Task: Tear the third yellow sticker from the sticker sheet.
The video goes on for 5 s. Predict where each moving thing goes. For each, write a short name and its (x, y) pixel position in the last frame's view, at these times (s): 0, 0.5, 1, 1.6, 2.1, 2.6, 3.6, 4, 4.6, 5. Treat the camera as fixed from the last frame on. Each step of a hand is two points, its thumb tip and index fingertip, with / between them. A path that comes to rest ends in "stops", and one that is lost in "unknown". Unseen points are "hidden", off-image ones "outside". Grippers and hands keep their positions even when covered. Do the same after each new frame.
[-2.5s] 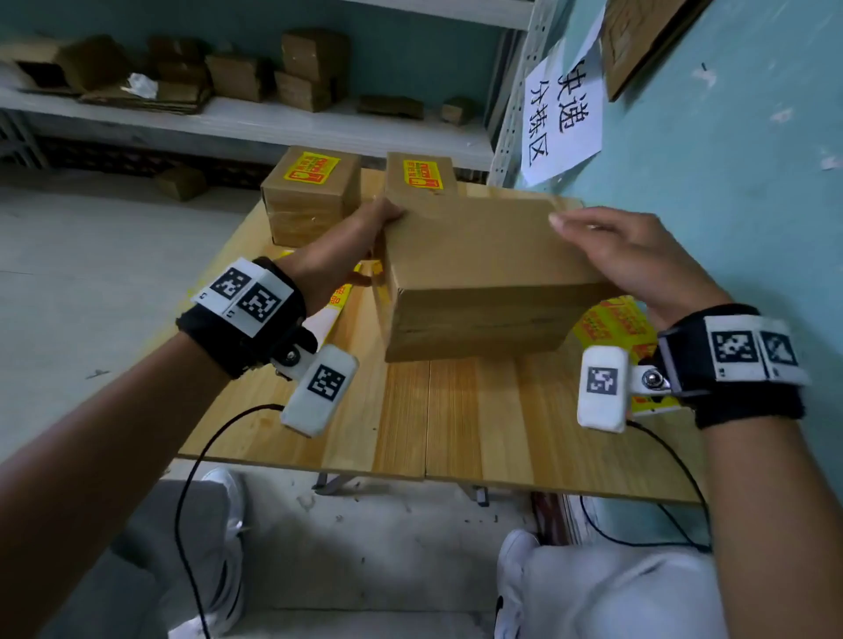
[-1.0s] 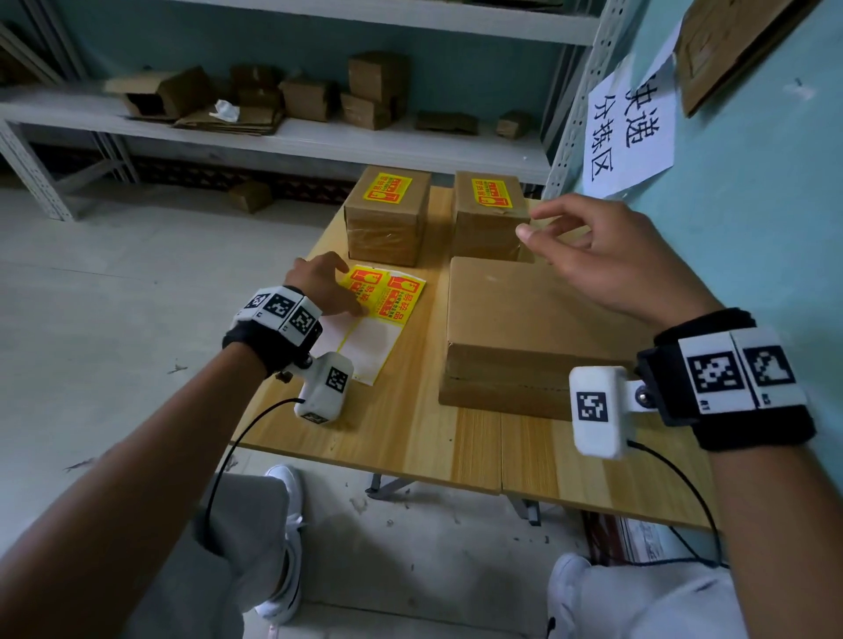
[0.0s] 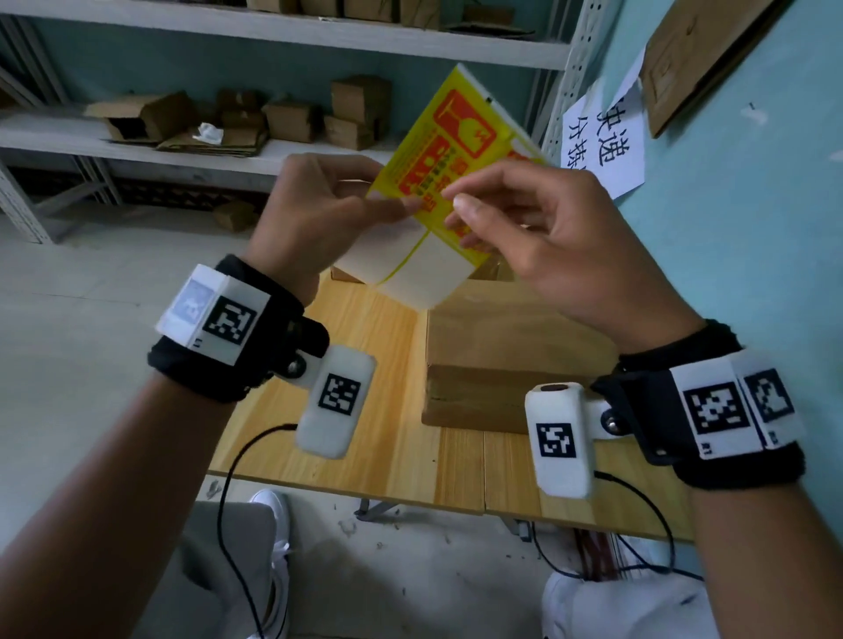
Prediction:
sticker sheet with white backing: (441, 198) (525, 211) (537, 230) (545, 232) (541, 230) (543, 226) (541, 224) (561, 228) (555, 241) (552, 244)
yellow fragile sticker: (439, 145) (537, 118) (579, 141) (552, 149) (534, 154) (528, 152) (529, 148) (567, 153) (558, 163) (553, 165)
left hand: (422, 205)/(412, 194) (495, 171)/(522, 181) (522, 182)/(532, 194) (526, 191)/(526, 191) (524, 190)/(530, 190) (529, 193)/(535, 190) (520, 193)/(530, 186) (513, 200)/(521, 192) (509, 208)/(520, 207) (510, 207)/(515, 214)
right hand: (467, 204)/(453, 201) (519, 180)/(514, 167) (530, 193)/(539, 188) (534, 190)/(543, 180) (539, 186)/(542, 185) (540, 181)/(542, 189) (548, 191)/(546, 180) (527, 197)/(544, 185) (527, 198)/(540, 194) (520, 198)/(536, 198)

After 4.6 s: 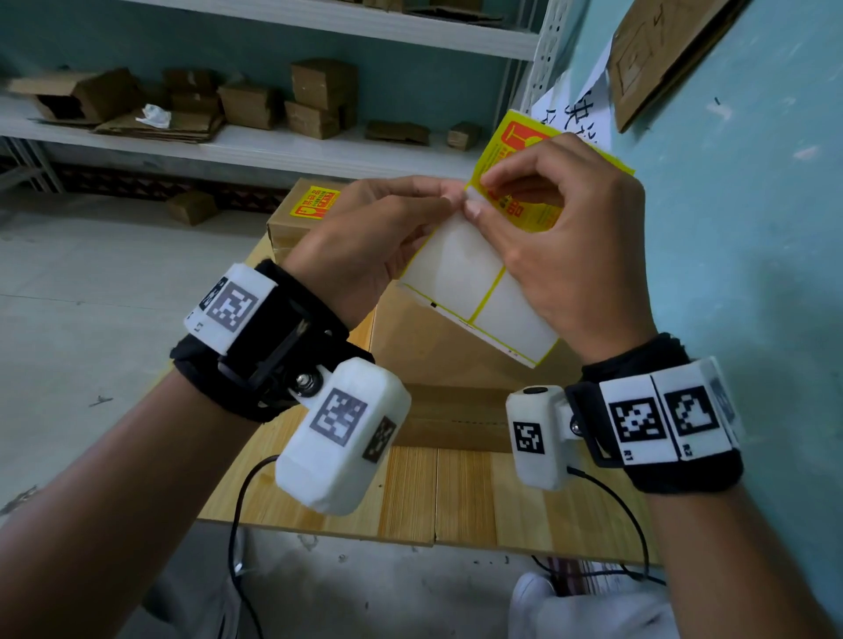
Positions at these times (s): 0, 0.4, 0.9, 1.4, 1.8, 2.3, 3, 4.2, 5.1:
sticker sheet with white backing: (507, 244) (503, 247) (502, 249) (500, 247) (492, 247) (478, 250) (480, 255) (479, 266) (469, 271)
yellow fragile sticker: (511, 153) (506, 155) (503, 156) (497, 156) (490, 154) (493, 154) (495, 161) (500, 176) (493, 200)
right hand: (476, 192)/(492, 188) (468, 192)/(488, 193) (473, 201)/(486, 195) (487, 194)/(486, 193) (485, 198)/(483, 193) (485, 198)/(482, 195) (487, 194)/(486, 198) (495, 198)/(498, 207) (504, 199)/(503, 208)

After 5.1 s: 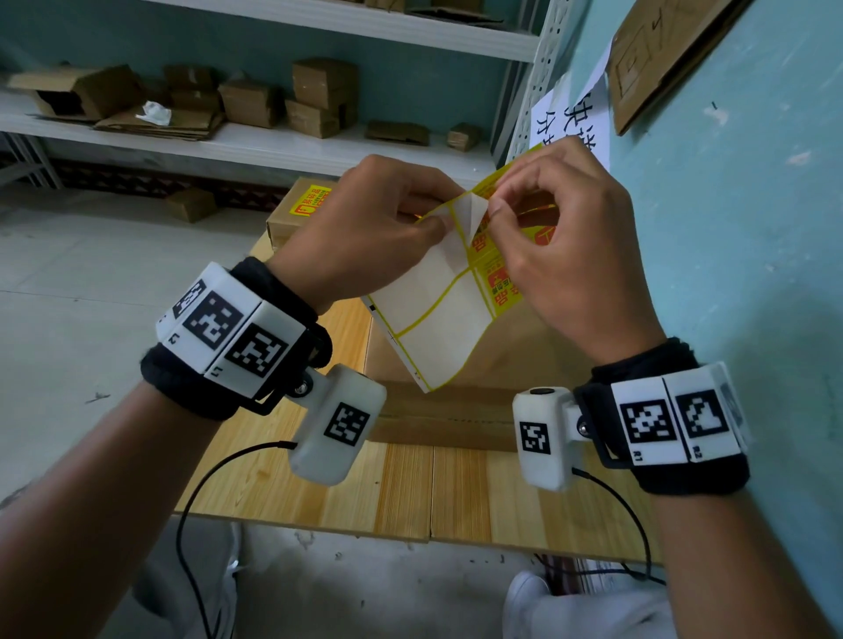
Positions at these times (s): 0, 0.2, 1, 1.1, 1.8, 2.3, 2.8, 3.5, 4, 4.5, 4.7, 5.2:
sticker sheet with white backing: (466, 270) (467, 271) (467, 261) (464, 257) (454, 271) (446, 283) (444, 287) (430, 296) (425, 299) (425, 304) stops
yellow fragile sticker: (490, 200) (490, 197) (492, 181) (493, 178) (482, 195) (472, 207) (478, 216) (477, 220) (470, 222) (471, 225) (475, 226) (484, 221)
left hand: (449, 216)/(479, 202) (446, 215)/(472, 203) (446, 210)/(461, 203) (441, 208)/(457, 201) (446, 233)/(451, 206) (451, 248)/(470, 214) (444, 251)/(475, 204) (451, 246)/(474, 211) (445, 248)/(473, 208) (451, 249)/(481, 207) (449, 254)/(482, 211) (450, 255)/(477, 214)
right hand: (501, 200)/(500, 209) (506, 195)/(506, 206) (479, 198)/(491, 205) (487, 204)/(490, 210) (470, 215)/(474, 218) (460, 225)/(463, 223) (492, 203)/(490, 209) (500, 197)/(499, 201) (494, 199)/(491, 202) (491, 201)/(489, 202) (501, 196)/(498, 200) (516, 195)/(512, 199)

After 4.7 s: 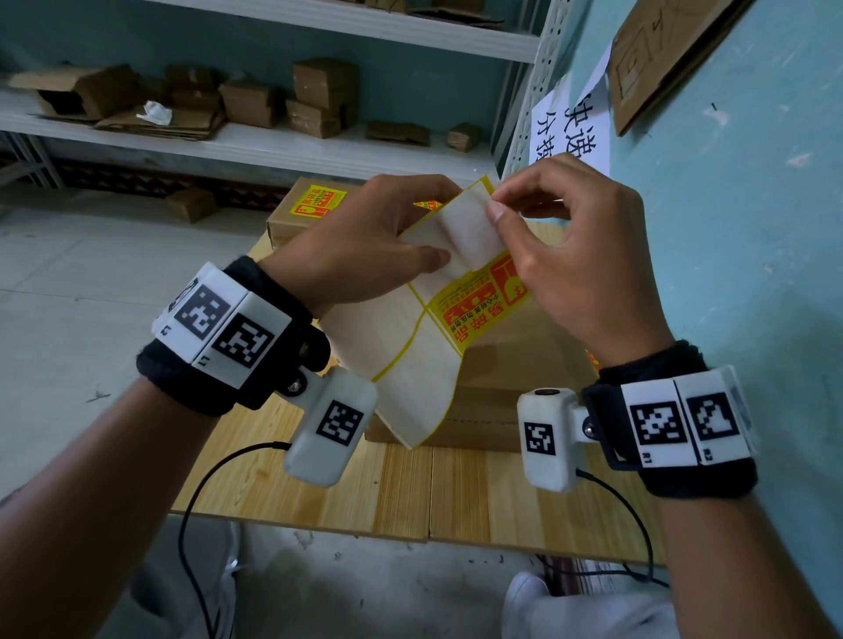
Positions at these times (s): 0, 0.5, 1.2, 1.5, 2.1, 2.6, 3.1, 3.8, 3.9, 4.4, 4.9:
sticker sheet with white backing: (424, 308) (424, 309) (422, 311) (423, 311) (423, 312) (421, 312) (420, 311) (418, 310) (418, 311) (400, 266) (307, 271)
yellow fragile sticker: (474, 227) (483, 222) (495, 220) (500, 218) (513, 211) (525, 207) (537, 204) (585, 167) (581, 169) (569, 166) (533, 166)
left hand: (449, 254)/(481, 212) (449, 256)/(476, 215) (446, 259)/(476, 215) (446, 259)/(475, 217) (444, 260)/(473, 225) (442, 259)/(472, 222) (441, 259)/(471, 221) (438, 261)/(469, 217) (438, 259)/(468, 198) (400, 220)/(420, 153) (288, 218)/(278, 163)
right hand: (500, 197)/(497, 201) (515, 196)/(511, 200) (532, 188)/(530, 195) (541, 187)/(537, 190) (558, 183)/(555, 183) (577, 179)/(571, 180) (595, 175)/(586, 174) (608, 173)/(601, 176) (608, 173)/(602, 176) (596, 173)/(588, 176) (562, 166)/(555, 173)

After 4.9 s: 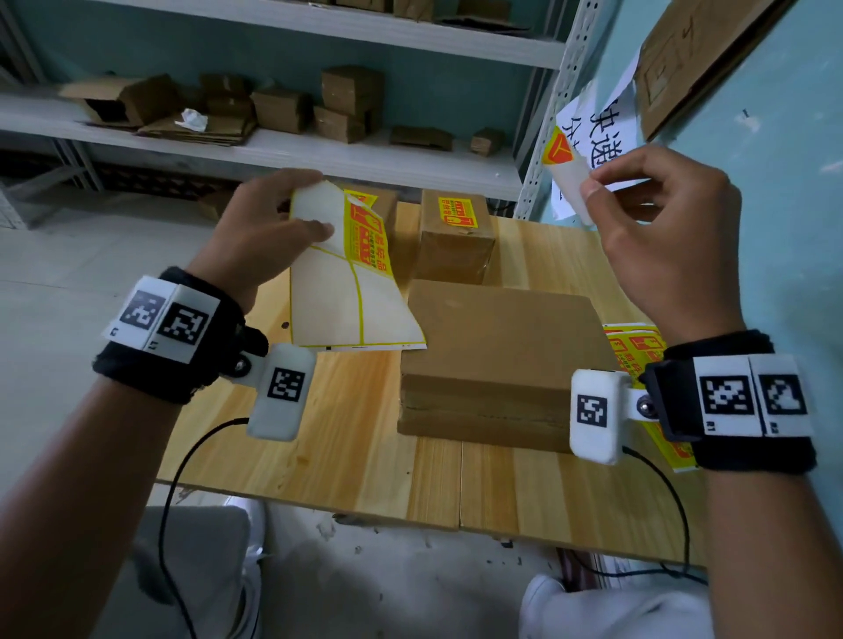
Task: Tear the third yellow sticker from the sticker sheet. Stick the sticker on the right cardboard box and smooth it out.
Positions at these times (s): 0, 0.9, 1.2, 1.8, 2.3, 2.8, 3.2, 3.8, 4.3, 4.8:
sticker sheet with white backing: (350, 270) (394, 356) stops
yellow fragile sticker: (569, 174) (524, 177) (481, 200) (485, 238) (479, 245) (474, 217) (504, 221) (508, 283) (512, 310) (510, 317)
left hand: (333, 221)/(325, 170) (334, 269)/(323, 228) (417, 190)/(418, 162) (484, 224)/(483, 203) (479, 216)/(470, 206) (457, 183)/(448, 185) (473, 194)/(462, 196) (498, 249)/(476, 243) (504, 282)/(484, 273) (499, 288)/(485, 277)
right hand: (598, 174)/(590, 180) (548, 184)/(547, 186) (514, 213)/(510, 207) (507, 246)/(504, 237) (509, 252)/(507, 245) (525, 243)/(519, 241) (565, 223)/(550, 220) (515, 261)/(544, 260) (534, 283)/(544, 286) (525, 292)/(533, 292)

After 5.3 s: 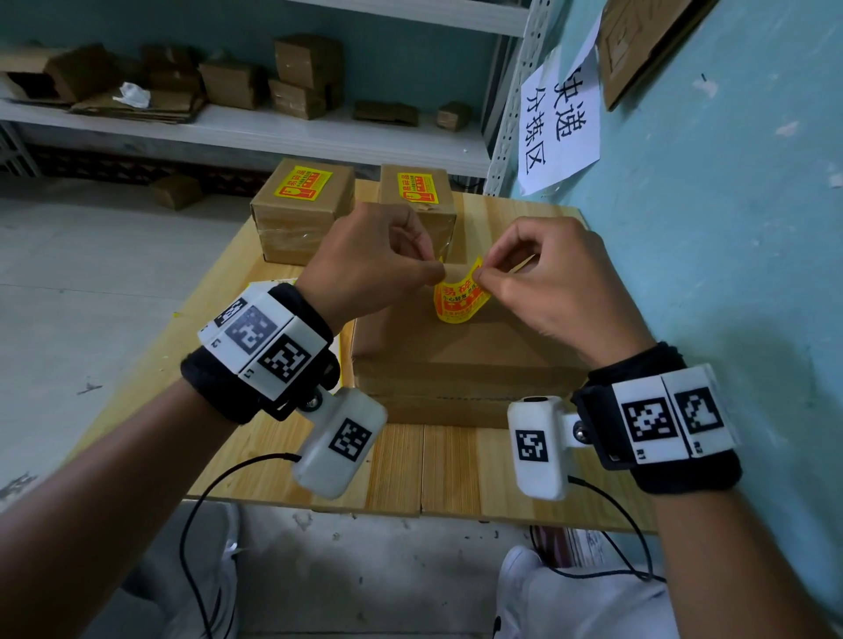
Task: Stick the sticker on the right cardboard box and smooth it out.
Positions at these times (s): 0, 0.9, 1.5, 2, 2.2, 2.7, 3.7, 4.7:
left hand: (447, 270)/(433, 259) (443, 275)/(428, 266) (428, 281)/(417, 271) (427, 289)/(413, 272) (444, 291)/(426, 248) (431, 274)/(433, 253) (451, 303)/(436, 249) (412, 259)/(430, 246)
right hand: (472, 269)/(482, 268) (480, 279)/(486, 277) (485, 291)/(491, 292) (489, 301)/(503, 291) (473, 294)/(496, 254) (470, 282)/(501, 254) (466, 308)/(489, 256) (505, 275)/(495, 255)

